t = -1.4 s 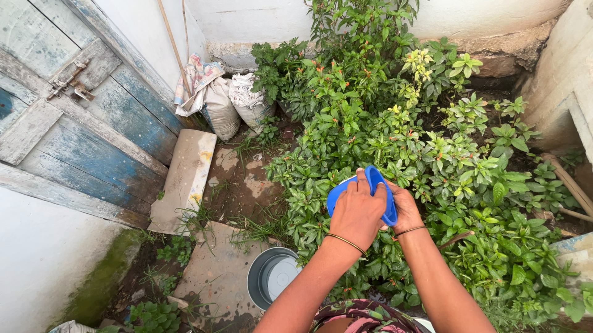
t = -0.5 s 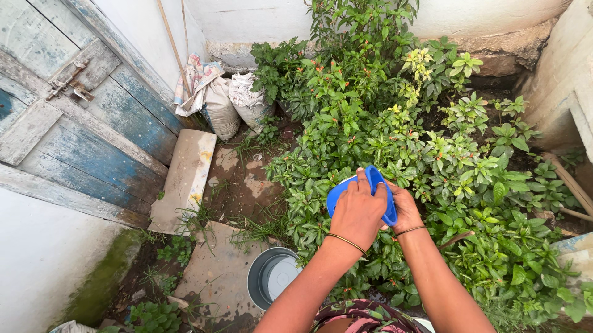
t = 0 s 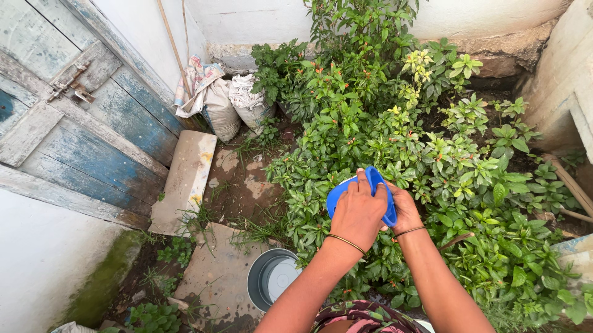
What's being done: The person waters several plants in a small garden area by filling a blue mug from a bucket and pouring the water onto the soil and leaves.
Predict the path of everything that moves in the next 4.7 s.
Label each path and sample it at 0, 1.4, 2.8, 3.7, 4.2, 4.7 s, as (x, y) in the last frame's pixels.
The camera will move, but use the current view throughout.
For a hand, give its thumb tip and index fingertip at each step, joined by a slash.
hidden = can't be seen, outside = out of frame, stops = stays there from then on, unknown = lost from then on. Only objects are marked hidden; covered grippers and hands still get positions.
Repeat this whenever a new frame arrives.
left hand: (379, 226)/(377, 183) (378, 223)/(377, 183) (377, 223)/(380, 183) (372, 212)/(379, 184) stops

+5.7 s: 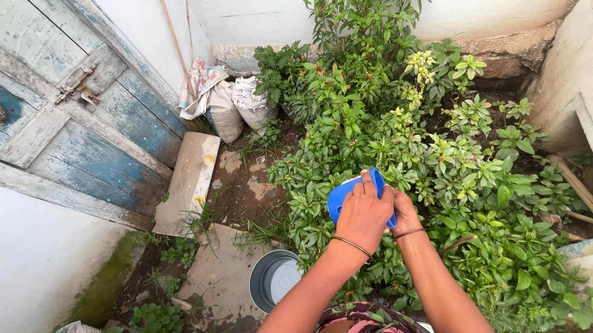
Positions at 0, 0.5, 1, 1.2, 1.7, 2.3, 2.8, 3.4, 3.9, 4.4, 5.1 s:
blue plastic mug: (360, 199) (361, 197) (362, 196) (363, 196) (362, 195) (363, 177) (357, 164) (355, 163) (354, 165) (343, 174) (343, 173)
left hand: (377, 216)/(382, 185) (377, 213)/(382, 184) (377, 209)/(381, 185) (378, 209)/(384, 183) (379, 205)/(386, 179) (383, 202)/(387, 166) (377, 189)/(383, 153) (374, 182)/(381, 152) (374, 184)/(385, 152) (371, 169)/(373, 160) (376, 177)/(378, 169)
right hand: (385, 186)/(374, 184) (385, 184)/(375, 183) (385, 184)/(376, 182) (386, 183)/(376, 182) (386, 181)/(374, 180) (389, 167)/(376, 166) (381, 157)/(370, 156) (379, 153)/(369, 149) (377, 153)/(366, 149) (365, 159)/(352, 158) (364, 162)/(353, 156)

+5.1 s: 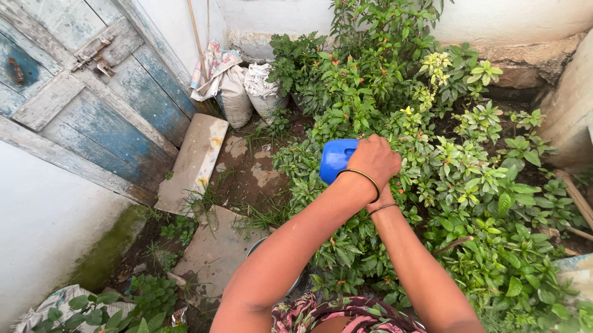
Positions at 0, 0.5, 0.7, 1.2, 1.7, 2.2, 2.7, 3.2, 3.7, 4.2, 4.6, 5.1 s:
blue plastic mug: (348, 162) (378, 162) (370, 169) (308, 245) (255, 289) (248, 281) (253, 233) (259, 218) (239, 278) (235, 301) (256, 290) (262, 272)
left hand: (382, 168)/(384, 161) (418, 182)/(414, 176) (399, 185)/(402, 173) (310, 260)/(298, 254) (259, 309)/(247, 308) (247, 300)/(238, 290) (246, 254)/(243, 242) (240, 231)/(247, 220) (212, 285)/(225, 278) (216, 297)/(224, 294) (242, 287)/(246, 287) (254, 267)/(257, 269)
right hand: (371, 155)/(361, 148) (397, 162)/(385, 155) (398, 168)/(386, 161) (387, 182)/(384, 189) (335, 214)/(346, 182) (261, 274)/(256, 238) (257, 255)/(256, 247) (255, 235)/(257, 229) (219, 289)/(225, 282) (216, 311)/(220, 307) (240, 295)/(243, 293) (256, 275)/(259, 273)

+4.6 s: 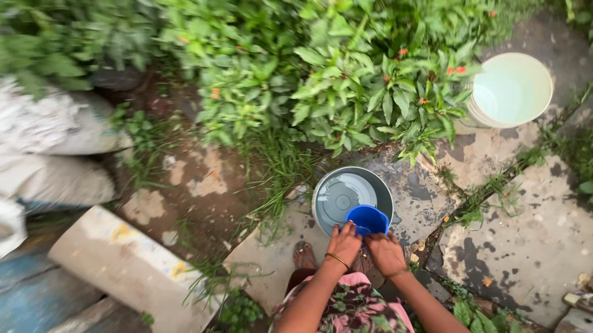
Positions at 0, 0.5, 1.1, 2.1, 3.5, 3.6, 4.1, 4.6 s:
blue plastic mug: (366, 225) (335, 211) (331, 196) (379, 243) (203, 176) (169, 174) (50, 181) (49, 56)
left hand: (357, 241)/(356, 236) (325, 218)/(328, 216) (326, 205)/(326, 200) (369, 261)/(367, 255) (237, 235)/(192, 176) (229, 219)/(206, 180) (145, 187)/(96, 189) (96, 70)/(42, 74)
right hand: (369, 247)/(366, 242) (336, 219)/(335, 215) (332, 204)/(330, 199) (378, 258)/(374, 246) (226, 230)/(204, 221) (183, 227)/(158, 222) (47, 219)/(9, 217) outside

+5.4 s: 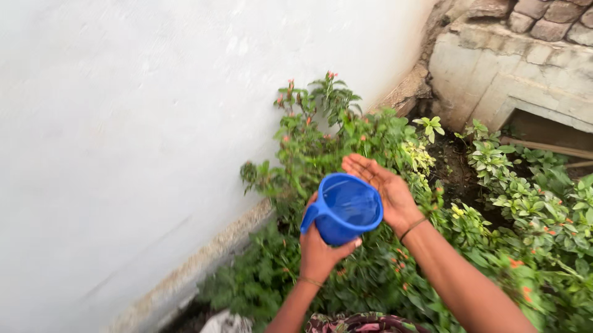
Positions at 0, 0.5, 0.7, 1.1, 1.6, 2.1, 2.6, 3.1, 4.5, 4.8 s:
blue plastic mug: (346, 209) (333, 133) (335, 127) (337, 123) (336, 126) (336, 127) (337, 130) (337, 131) stops
left hand: (360, 241)/(318, 195) (339, 159)/(315, 122) (339, 153)/(319, 118) (341, 149)/(321, 114) (340, 152)/(322, 118) (339, 154)/(319, 116) (340, 157)/(319, 119) (341, 159)/(322, 120) stops
right hand: (372, 160)/(352, 157) (366, 107)/(352, 108) (372, 107)/(357, 108) (375, 102)/(360, 104) (373, 103)/(358, 104) (371, 105)/(360, 106) (372, 108)/(359, 110) (374, 110)/(359, 111) (377, 111)/(363, 111) (378, 113)/(364, 113)

